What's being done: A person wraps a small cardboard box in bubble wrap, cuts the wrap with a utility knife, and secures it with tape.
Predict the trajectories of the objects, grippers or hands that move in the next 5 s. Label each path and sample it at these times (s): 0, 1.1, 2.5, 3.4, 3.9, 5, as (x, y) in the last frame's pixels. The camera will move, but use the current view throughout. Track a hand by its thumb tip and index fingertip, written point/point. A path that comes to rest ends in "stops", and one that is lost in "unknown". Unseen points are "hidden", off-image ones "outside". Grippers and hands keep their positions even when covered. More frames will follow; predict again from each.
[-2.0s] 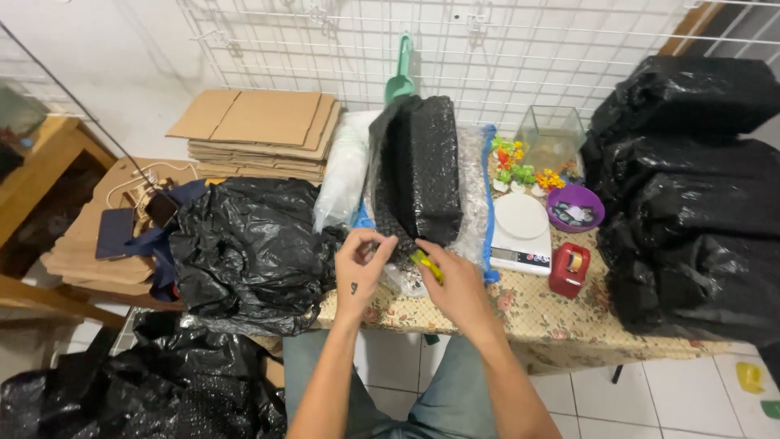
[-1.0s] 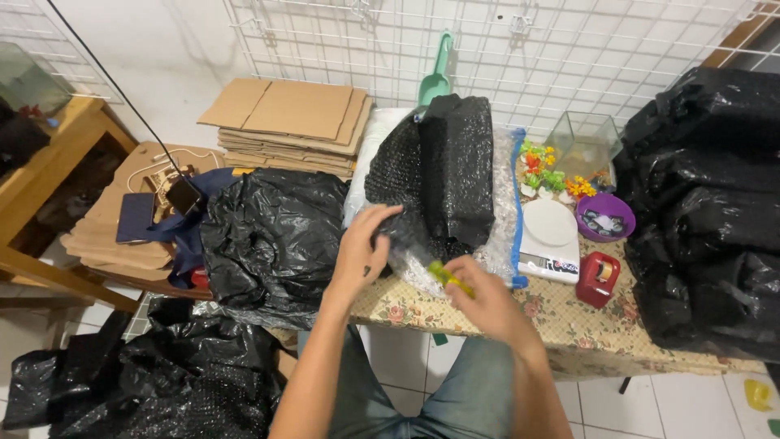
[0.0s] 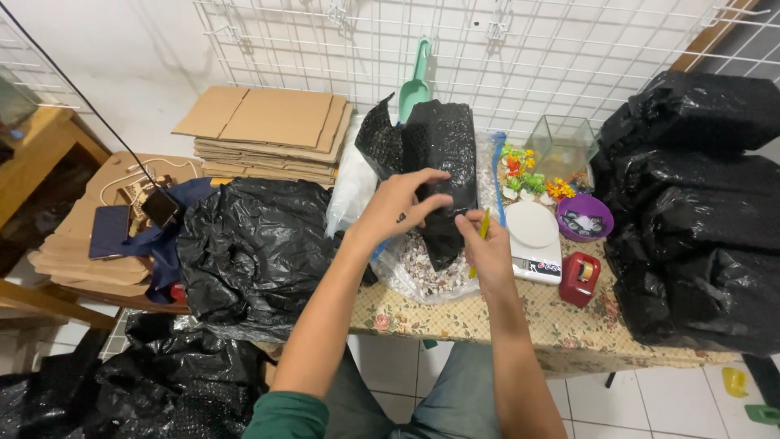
yellow utility knife: (483, 232) (458, 236) (468, 264) (468, 260) (466, 253) (463, 245)
left hand: (444, 201)/(444, 179) (428, 207)/(440, 205) (439, 245)/(439, 242) (437, 248)/(433, 250) (432, 242)/(428, 245) (431, 240)/(429, 240)
right hand: (460, 218)/(465, 221) (454, 239)/(448, 218) (463, 263)/(460, 237) (465, 267)/(462, 248) (470, 266)/(466, 246) (467, 254)/(464, 238)

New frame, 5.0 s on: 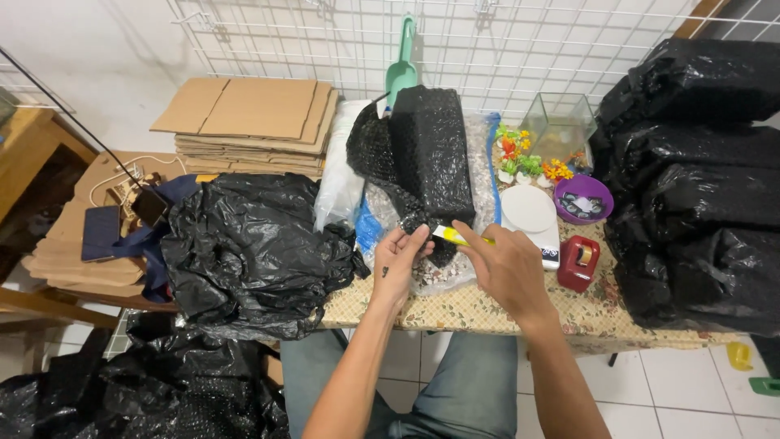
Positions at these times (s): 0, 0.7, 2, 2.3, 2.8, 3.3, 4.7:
yellow utility knife: (456, 237) (459, 231) (404, 250) (395, 241) (389, 228) (386, 225) (407, 201)
box in black bubble wrap: (424, 163) (427, 166) (417, 169) (419, 171) (412, 171) stops
left hand: (424, 231)/(423, 231) (430, 240)/(409, 232) (348, 228)/(347, 207) (360, 235)/(358, 266) (369, 249)/(369, 255) (379, 249)/(367, 246) (369, 254)/(354, 248)
right hand: (460, 246)/(457, 229) (463, 242)/(456, 219) (410, 259)/(400, 240) (404, 253)/(397, 234) (389, 235)/(387, 225) (389, 229)/(387, 220) (406, 206)/(403, 198)

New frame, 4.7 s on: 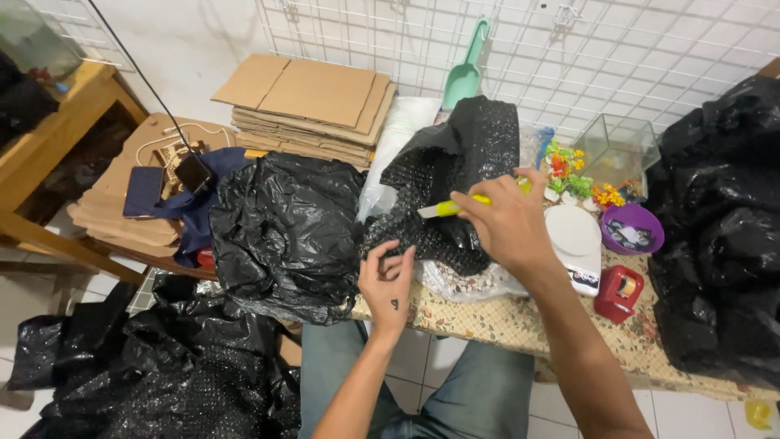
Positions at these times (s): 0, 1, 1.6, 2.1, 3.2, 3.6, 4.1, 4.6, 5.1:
yellow utility knife: (461, 205) (470, 201) (491, 182) (448, 206) (422, 243) (417, 233) (417, 230) (409, 234) (418, 227)
left hand: (412, 252)/(398, 243) (388, 212)/(366, 199) (394, 116)/(385, 88) (377, 224)/(364, 191) (372, 246)/(374, 234) (381, 259)/(370, 245) (394, 266)/(389, 254) (396, 261)/(394, 259) (394, 263)/(395, 256)
right hand: (459, 209)/(456, 201) (473, 216)/(469, 209) (489, 193)/(490, 181) (448, 217)/(443, 197) (428, 247)/(420, 244) (422, 237)/(414, 231) (420, 237)/(410, 229) (413, 238)/(402, 232) (420, 232)/(412, 229)

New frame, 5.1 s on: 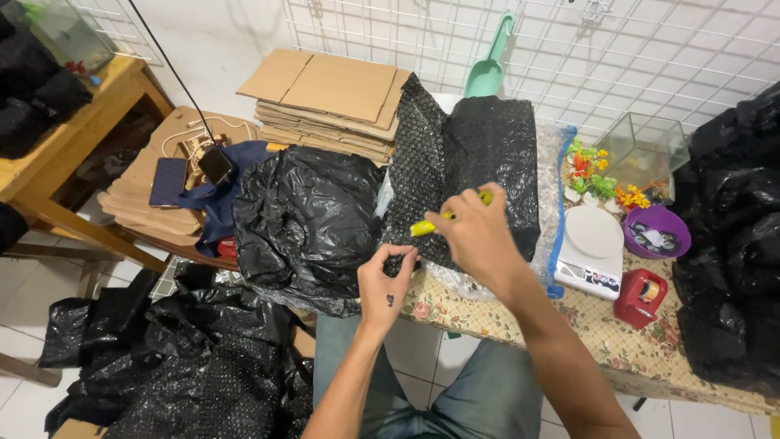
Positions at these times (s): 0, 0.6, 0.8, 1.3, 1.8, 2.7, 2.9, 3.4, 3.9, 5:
yellow utility knife: (436, 221) (431, 219) (429, 220) (434, 211) (446, 197) (601, 201) (591, 208) (548, 209) (559, 213) (548, 176)
box in black bubble wrap: (475, 177) (481, 178) (478, 177) (478, 180) (479, 182) (513, 174) (503, 173) (497, 186) (511, 189) (502, 187)
left hand: (412, 255)/(413, 249) (413, 253)/(417, 248) (413, 252)/(417, 247) (414, 255)/(419, 250) (409, 254)/(413, 248) (559, 257)/(554, 240) (517, 227)/(523, 221) (471, 191)/(476, 172) (518, 200)/(535, 198) (467, 168)/(456, 148)
right hand: (439, 226)/(430, 222) (431, 225)/(424, 218) (431, 225)/(422, 221) (436, 215)/(426, 209) (447, 204)/(440, 197) (605, 209)/(605, 188) (595, 216)/(588, 197) (512, 217)/(521, 198) (542, 209)/(540, 208) (519, 179)/(544, 159)

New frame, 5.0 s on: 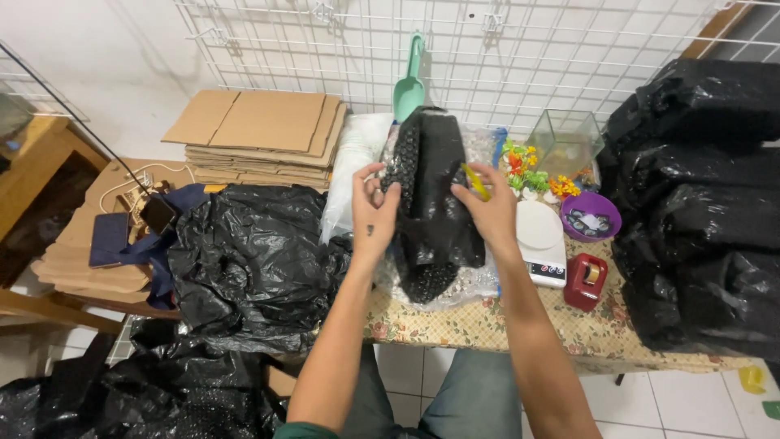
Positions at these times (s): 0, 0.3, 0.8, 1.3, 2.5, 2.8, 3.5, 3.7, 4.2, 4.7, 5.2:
yellow utility knife: (475, 182) (488, 178) (393, 219) (385, 183) (349, 156) (351, 158) (344, 167) (350, 172) (341, 170) (338, 174) (342, 191)
box in black bubble wrap: (433, 199) (431, 202) (416, 205) (418, 205) (421, 202) (420, 202) (413, 203) (414, 203) (414, 203) (413, 208) (414, 210)
left hand: (395, 187)/(381, 168) (387, 189)/(391, 181) (329, 229)/(319, 204) (347, 133)/(326, 105) (339, 113)/(342, 111) (337, 113)/(342, 111) (330, 115)/(332, 100) (330, 141)/(338, 130) (319, 146)/(340, 138) (327, 147)/(346, 138) (324, 146)/(339, 133)
right hand: (449, 189)/(469, 166) (471, 186)/(470, 173) (403, 230)/(382, 237) (383, 207)/(397, 172) (356, 173)/(356, 148) (363, 169)/(360, 151) (358, 179)/(354, 159) (363, 185)/(360, 164) (353, 179)/(350, 162) (348, 183)/(345, 169) (355, 204)/(350, 183)

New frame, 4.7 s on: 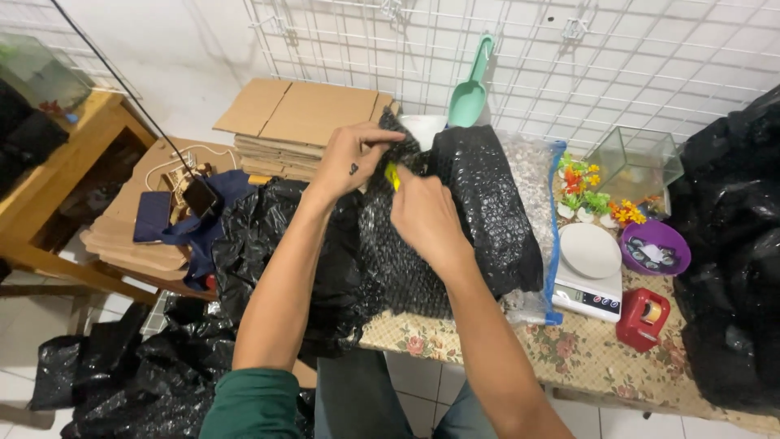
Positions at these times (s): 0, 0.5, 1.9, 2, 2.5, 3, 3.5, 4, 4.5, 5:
yellow utility knife: (394, 177) (396, 196) (413, 170) (413, 159) (418, 161) (410, 150) (399, 152) (414, 152) (425, 139) (432, 151)
box in black bubble wrap: (469, 219) (470, 221) (456, 213) (452, 215) (448, 221) stops
left hand: (383, 146)/(404, 137) (379, 144)/(396, 131) (366, 170)/(329, 144) (366, 160)/(336, 138) (345, 164)/(358, 154) (360, 162)/(356, 139) (374, 172)/(372, 157) (377, 182)/(386, 165) (379, 169)/(389, 158) (393, 164)/(398, 158)
right hand: (405, 189)/(401, 171) (410, 212)/(405, 187) (412, 192)/(412, 170) (407, 177)/(407, 155) (428, 165)/(416, 150) (429, 159)/(407, 142) (401, 156)/(402, 137) (414, 158)/(420, 141) (423, 144)/(429, 127) (412, 157)/(423, 132)

